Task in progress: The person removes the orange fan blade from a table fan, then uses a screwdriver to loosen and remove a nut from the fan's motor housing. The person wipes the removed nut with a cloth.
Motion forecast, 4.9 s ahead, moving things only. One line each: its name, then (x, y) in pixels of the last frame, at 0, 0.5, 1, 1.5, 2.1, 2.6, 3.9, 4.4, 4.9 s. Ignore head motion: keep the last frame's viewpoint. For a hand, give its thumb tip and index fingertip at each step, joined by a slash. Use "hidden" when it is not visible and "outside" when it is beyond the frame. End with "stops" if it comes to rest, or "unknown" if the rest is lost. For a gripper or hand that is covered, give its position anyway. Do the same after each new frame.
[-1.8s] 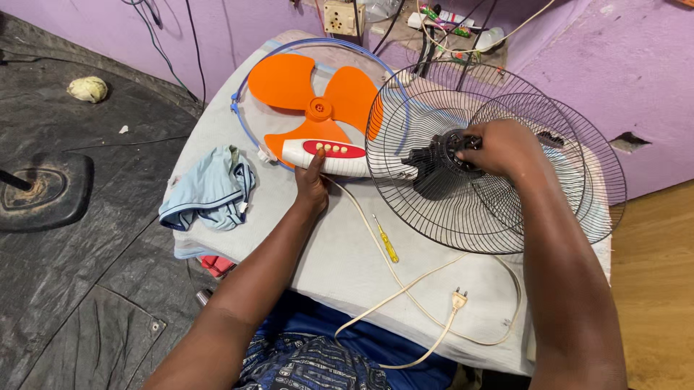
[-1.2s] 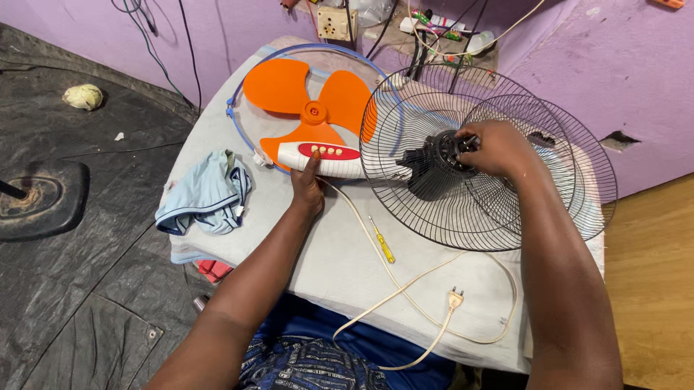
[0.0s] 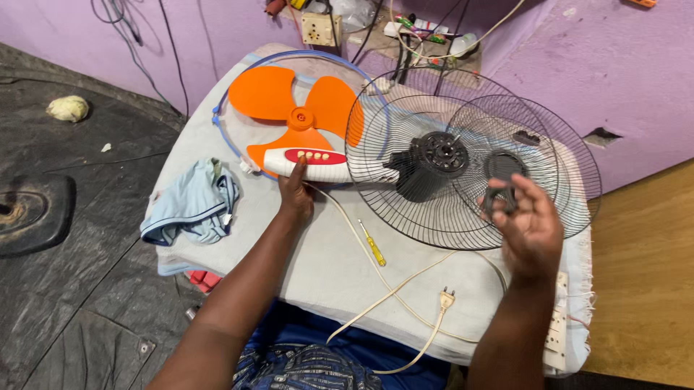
black plastic lock nut: (499, 200) (451, 279) (418, 270) (419, 269) (412, 244) (405, 240) stops
left hand: (302, 159)/(298, 149) (302, 159)/(300, 147) (303, 155)/(296, 147) (276, 166)/(247, 161) (363, 260)/(369, 232) (366, 264)/(372, 233) (367, 253)/(370, 227) stops
right hand: (499, 214)/(513, 179) (463, 300)/(454, 261) (405, 276)/(421, 254) (405, 273)/(423, 257) (400, 248)/(413, 234) (392, 255)/(417, 228) (392, 252)/(414, 223) stops

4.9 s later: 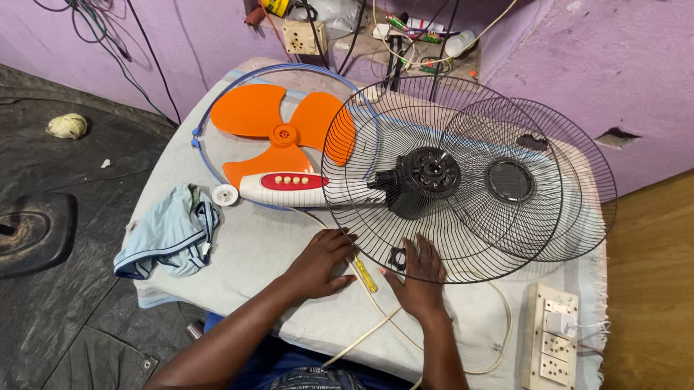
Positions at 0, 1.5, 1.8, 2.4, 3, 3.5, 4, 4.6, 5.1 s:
black plastic lock nut: (399, 258) (399, 258) (399, 258) (404, 256) (412, 270) (397, 274) (400, 263) stops
right hand: (383, 272)/(407, 240) (386, 270)/(409, 240) (388, 268)/(412, 237) (395, 262)/(419, 242) (434, 274)/(413, 270) (419, 280)/(400, 274) (386, 274)/(406, 251) (382, 274)/(404, 247) (383, 275)/(397, 248)

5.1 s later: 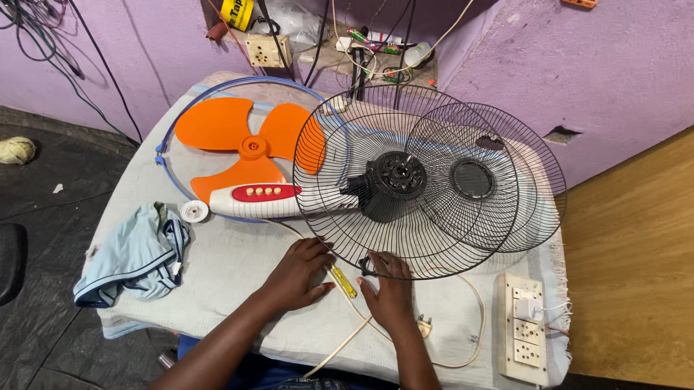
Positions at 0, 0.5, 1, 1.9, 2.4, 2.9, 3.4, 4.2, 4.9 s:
yellow screwdriver: (339, 278) (339, 281) (339, 277) (361, 302) (453, 290) (427, 167) (423, 167) (420, 163) (418, 164)
left hand: (331, 287)/(333, 258) (328, 279)/(333, 265) (328, 275)/(330, 268) (343, 304)/(342, 300) (338, 245)/(342, 237) (372, 278)/(362, 251) (374, 223)/(369, 215) (385, 219)/(380, 201) (379, 213)/(379, 203)
right hand: (359, 280)/(371, 252) (359, 280)/(370, 251) (361, 282)/(373, 253) (361, 308)/(359, 296) (452, 291)/(460, 281) (428, 164)/(433, 150) (421, 163)/(426, 146) (420, 159)/(423, 149) (415, 161)/(424, 156)

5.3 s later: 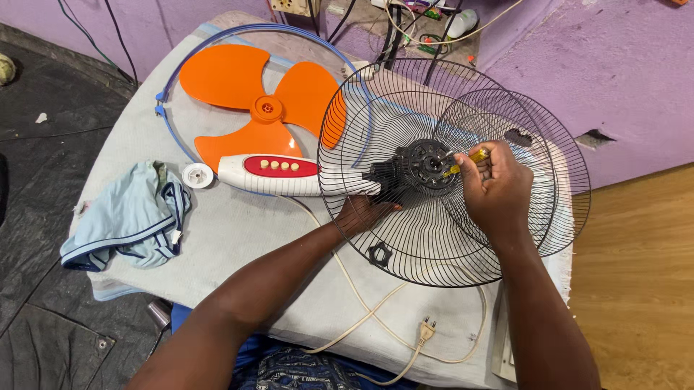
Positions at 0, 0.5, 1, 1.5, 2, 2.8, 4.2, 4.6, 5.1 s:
yellow screwdriver: (460, 166) (455, 167) (441, 164) (441, 165) (448, 175) (474, 147) (453, 138) stops
left hand: (400, 210)/(389, 197) (392, 204)/(389, 199) (398, 210)/(391, 197) (385, 216)/(388, 209) (393, 210)/(394, 209) stops
right hand: (459, 156)/(473, 158) (455, 168)/(460, 165) (461, 177)/(461, 180) (454, 175)/(459, 181) (457, 178)/(468, 186) (474, 152)/(475, 146) (453, 146)/(448, 139) (451, 145)/(449, 137) (452, 145)/(461, 146)

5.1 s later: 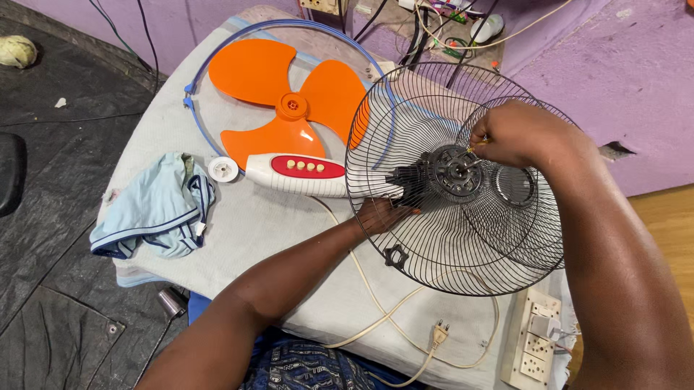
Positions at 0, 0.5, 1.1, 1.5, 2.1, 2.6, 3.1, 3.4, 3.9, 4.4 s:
yellow screwdriver: (477, 144) (479, 147) (475, 146) (473, 152) (466, 150) (469, 152) (471, 153) (465, 157) (482, 150) (458, 168)
right hand: (481, 152)/(490, 154) (481, 155)/(484, 153) (485, 151)/(477, 149) (489, 151)/(489, 154) (469, 153)/(476, 147) (467, 152)/(480, 150) (475, 156)/(487, 152) (465, 152)/(484, 154) (475, 156)/(476, 151) (463, 164)/(464, 166)

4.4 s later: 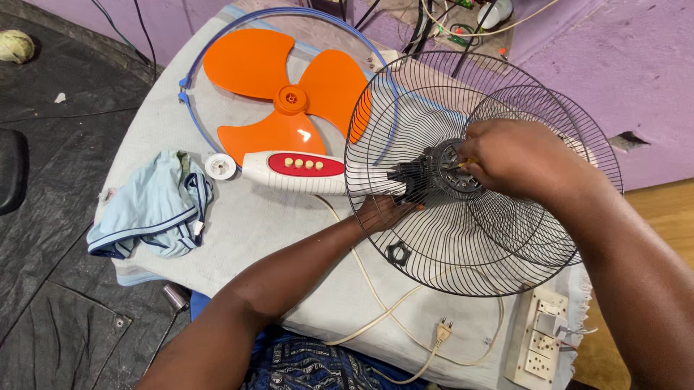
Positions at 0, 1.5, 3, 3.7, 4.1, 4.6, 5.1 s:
yellow screwdriver: (464, 165) (454, 162) hidden (476, 163) (474, 219) (473, 261) (464, 262)
left hand: (416, 206)/(417, 194) (406, 207)/(413, 202) (406, 210)/(412, 204) (388, 185)/(411, 196) (401, 208)/(415, 201) (411, 212)/(410, 208) (398, 207)/(404, 191)
right hand: (469, 161)/(470, 162) (467, 159)/(474, 163) (479, 109)/(471, 148) (445, 147)/(463, 174) (650, 348)/(602, 348) (460, 255)/(472, 253) (444, 252)/(456, 248)

